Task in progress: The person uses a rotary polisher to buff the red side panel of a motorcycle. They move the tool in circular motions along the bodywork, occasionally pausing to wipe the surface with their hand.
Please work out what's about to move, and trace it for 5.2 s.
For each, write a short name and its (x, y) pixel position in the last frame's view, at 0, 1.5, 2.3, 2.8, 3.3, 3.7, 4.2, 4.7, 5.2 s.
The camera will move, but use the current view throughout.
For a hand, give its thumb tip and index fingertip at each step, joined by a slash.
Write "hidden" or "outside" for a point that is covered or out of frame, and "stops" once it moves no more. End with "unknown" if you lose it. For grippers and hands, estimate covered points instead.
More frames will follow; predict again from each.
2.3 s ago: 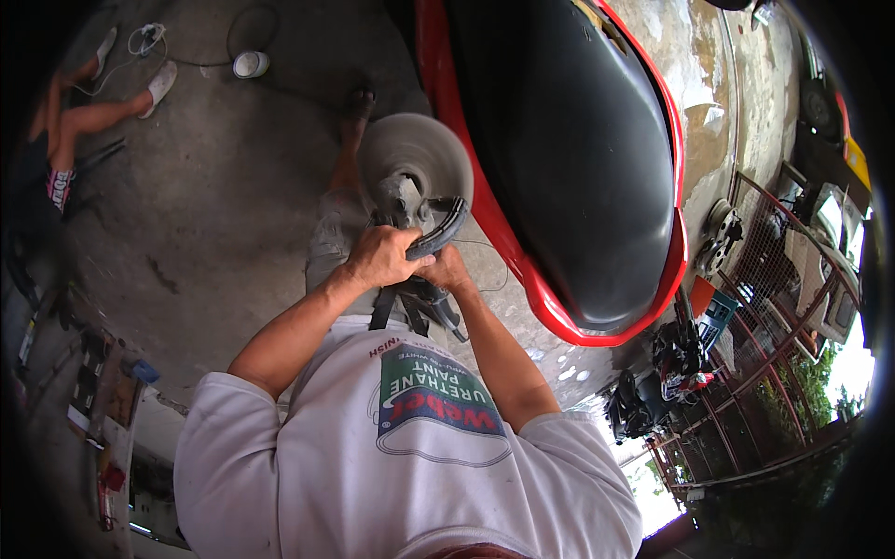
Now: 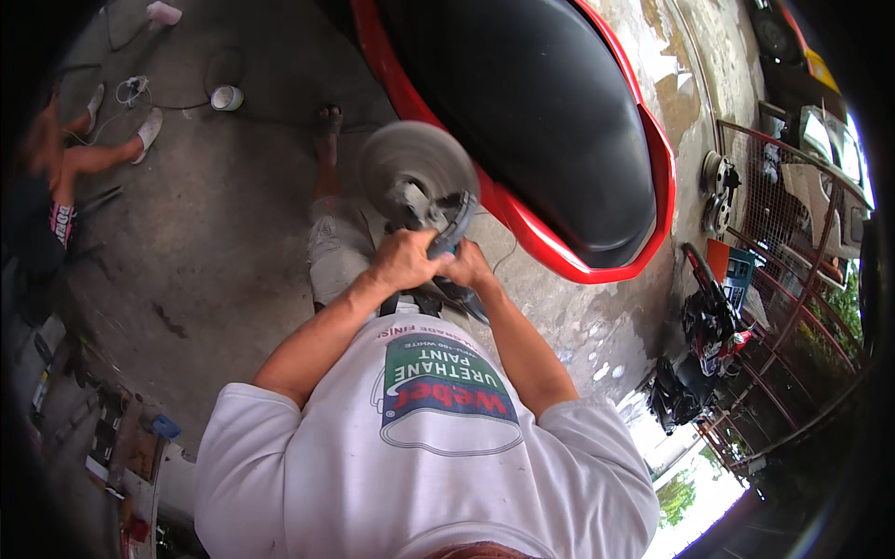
teal rotary polisher with round buffing pad: (417, 212) (409, 207) (377, 145) (355, 92) (355, 95) (361, 121) (356, 99) (398, 198) (359, 101)
left hand: (448, 257)/(435, 246) (441, 252)/(431, 236) (390, 182)/(387, 169) (341, 93)/(345, 88) (343, 95)/(347, 91) (353, 131)/(354, 124) (344, 109)/(349, 100) (412, 235)/(409, 224) (349, 111)/(353, 107)
right hand: (425, 269)/(438, 238) (416, 267)/(428, 238) (378, 203)/(396, 179) (338, 131)/(379, 121) (338, 134)/(376, 123) (354, 168)/(387, 147) (342, 145)/(377, 127) (406, 251)/(421, 228) (345, 149)/(380, 130)

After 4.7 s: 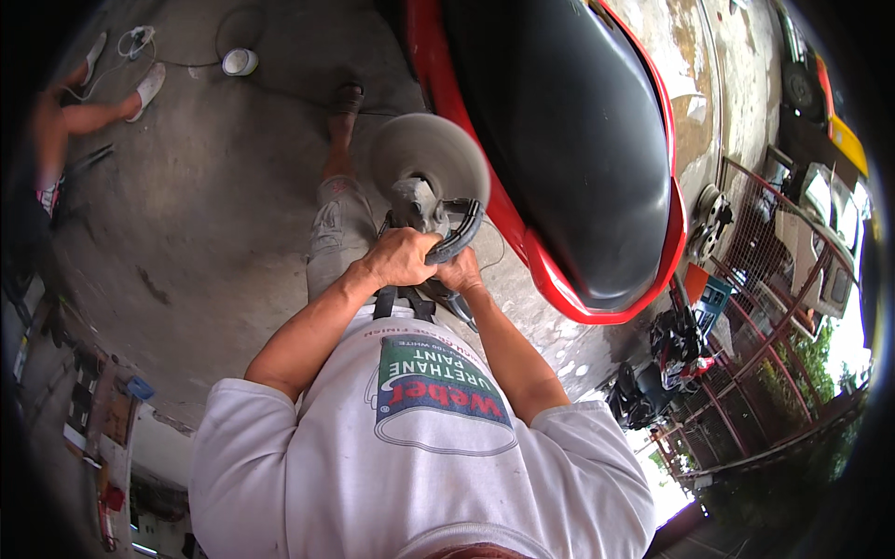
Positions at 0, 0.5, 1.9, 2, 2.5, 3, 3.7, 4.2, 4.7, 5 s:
teal rotary polisher with round buffing pad: (420, 214) (398, 106) (424, 211) (404, 187) (363, 70) (366, 53) outside (369, 13) (368, 12) (373, 32)
left hand: (434, 261)/(431, 248) (391, 121)/(393, 115) (451, 266)/(446, 252) (428, 236)/(425, 224) (363, 88)/(364, 82) (367, 54)/(369, 51) outside outside outside (379, 19)/(379, 8)
right hand: (418, 265)/(433, 240) (375, 154)/(410, 134) (425, 270)/(434, 242) (408, 250)/(420, 220) (339, 119)/(360, 104) (333, 96)/(357, 105) outside/(341, 9) (338, 33)/(342, 56) (342, 33)/(346, 60) (346, 58)/(350, 81)

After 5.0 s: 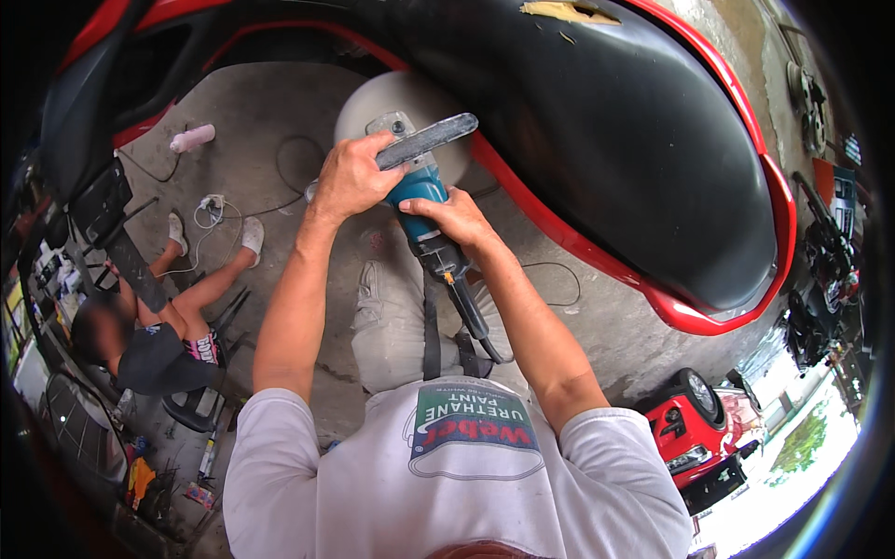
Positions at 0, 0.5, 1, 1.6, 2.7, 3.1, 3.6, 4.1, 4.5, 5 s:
teal rotary polisher with round buffing pad: (410, 168) (372, 130) (346, 104) (340, 104) (440, 194) (444, 203) (475, 247) (459, 224) (476, 244) (406, 137)
left hand: (404, 163)/(396, 150) (358, 128)/(351, 115) (333, 90)/(327, 77) (329, 90)/(322, 74) (435, 238)/(440, 214) (445, 247)/(450, 227) (477, 296)/(483, 282) (470, 278)/(476, 261) (481, 296)/(485, 278) (426, 158)/(403, 149)
right hand: (404, 207)/(422, 206) (362, 168)/(382, 160) (334, 131)/(350, 133) (327, 131)/(339, 133) (420, 258)/(430, 244) (428, 260)/(433, 242) (462, 306)/(465, 279) (455, 283)/(457, 253) (472, 298)/(480, 267) (397, 184)/(424, 165)

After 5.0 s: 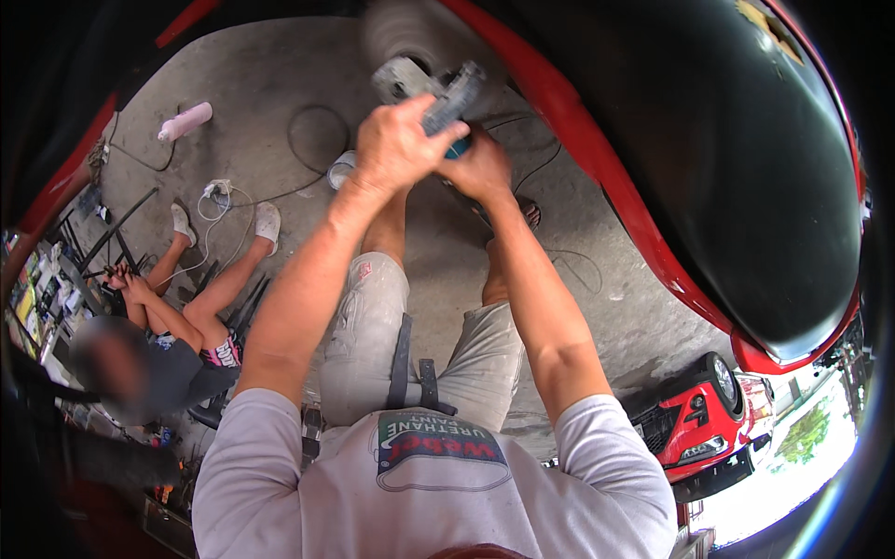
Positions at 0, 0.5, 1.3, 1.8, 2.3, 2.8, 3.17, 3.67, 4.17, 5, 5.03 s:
teal rotary polisher with round buffing pad: (436, 101) (485, 139) (521, 181) (579, 221) (603, 246) (564, 218) (585, 228) (535, 191) (507, 133) (438, 81) (437, 80)
left hand: (466, 130)/(435, 117) (501, 177)/(476, 161) (536, 202)/(510, 190) (587, 242)/(566, 233) (610, 273)/(593, 265) (570, 240)/(551, 228) (586, 247)/(571, 234) (555, 239)/(539, 221) (527, 176)/(506, 162) (437, 80)/(422, 73) (426, 72)/(412, 67)
right hand: (425, 160)/(458, 134) (472, 186)/(499, 145) (516, 217)/(524, 174) (578, 259)/(583, 228) (603, 286)/(609, 253) (562, 258)/(571, 217) (578, 271)/(589, 247) (531, 246)/(542, 208) (497, 178)/(502, 137) (433, 122)/(450, 91) (427, 119)/(447, 90)

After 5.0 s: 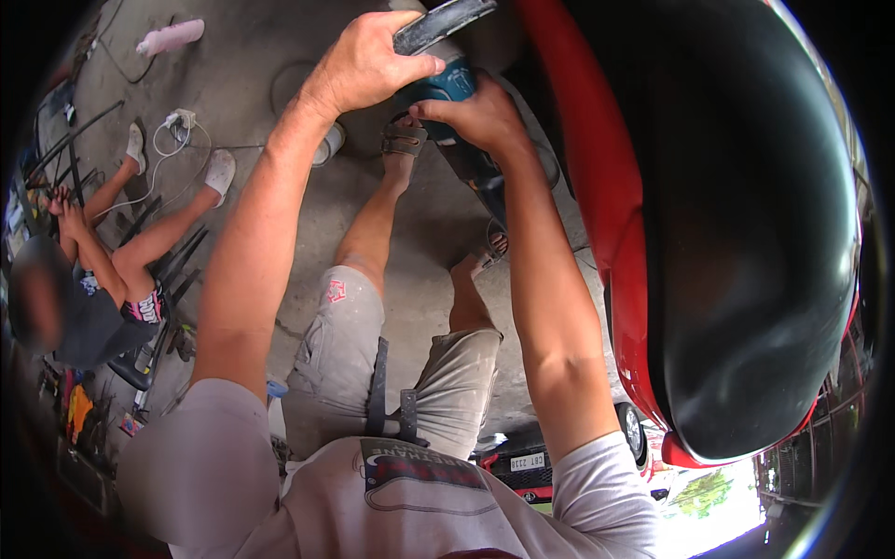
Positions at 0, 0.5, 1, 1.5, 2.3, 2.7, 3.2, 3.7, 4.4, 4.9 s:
teal rotary polisher with round buffing pad: (445, 75) (422, 49) (432, 56) (465, 115) (435, 66) (497, 197) (491, 161) (522, 287) (497, 114) (497, 203)
left hand: (438, 64)/(423, 51) (400, 21)/(393, 13) (397, 34)/(377, 25) (436, 111)/(428, 92) (420, 33)/(417, 26) (483, 205)/(479, 177) (461, 143)/(449, 131) (513, 327)/(511, 306) (472, 142)/(481, 107) (501, 281)/(506, 260)
right hand: (416, 116)/(450, 86) (390, 95)/(463, 72) (404, 110)/(478, 86) (428, 166)/(492, 149) (407, 106)/(456, 80) (468, 245)/(519, 215) (449, 212)/(514, 187) (486, 355)/(547, 302) (450, 148)/(467, 113) (484, 251)/(520, 208)

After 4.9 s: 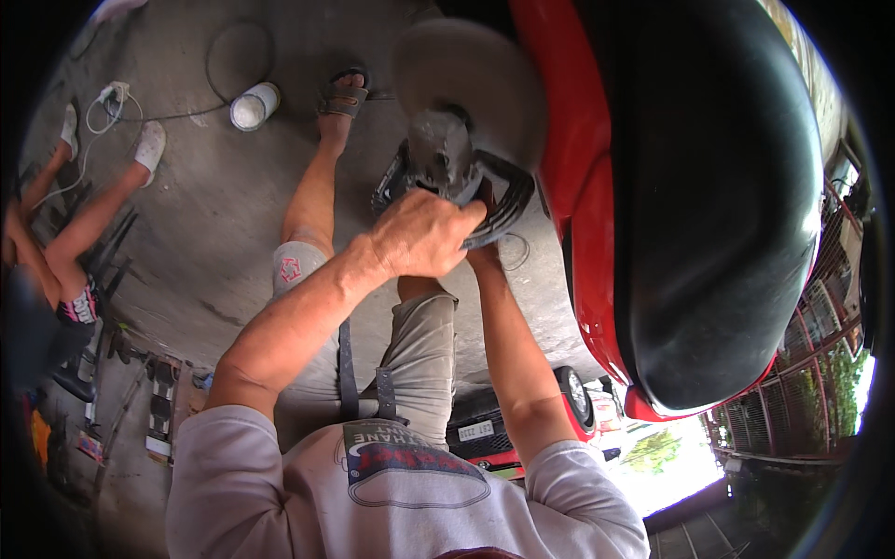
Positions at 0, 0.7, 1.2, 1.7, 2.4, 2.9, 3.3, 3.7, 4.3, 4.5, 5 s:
teal rotary polisher with round buffing pad: (447, 165) (432, 127) (450, 231) (433, 189) (419, 79) (405, 5) (442, 178) (426, 134) (415, 93) (441, 196) (417, 101)
left hand: (457, 244)/(462, 221) (456, 205)/(459, 187) (483, 319)/(484, 299) (473, 286)/(470, 264) (469, 183)/(466, 152) outside (473, 269)/(472, 247) (448, 217)/(450, 190) (447, 174)/(441, 141) (470, 283)/(467, 261) (449, 186)/(447, 153)
right hand: (430, 217)/(468, 172) (415, 191)/(437, 161) (430, 290)/(451, 269) (408, 254)/(417, 234) (389, 179)/(411, 143) (352, 76)/(404, 35) (428, 251)/(443, 227) (410, 198)/(433, 176) (405, 156)/(432, 129) (434, 255)/(453, 227) (406, 169)/(435, 137)

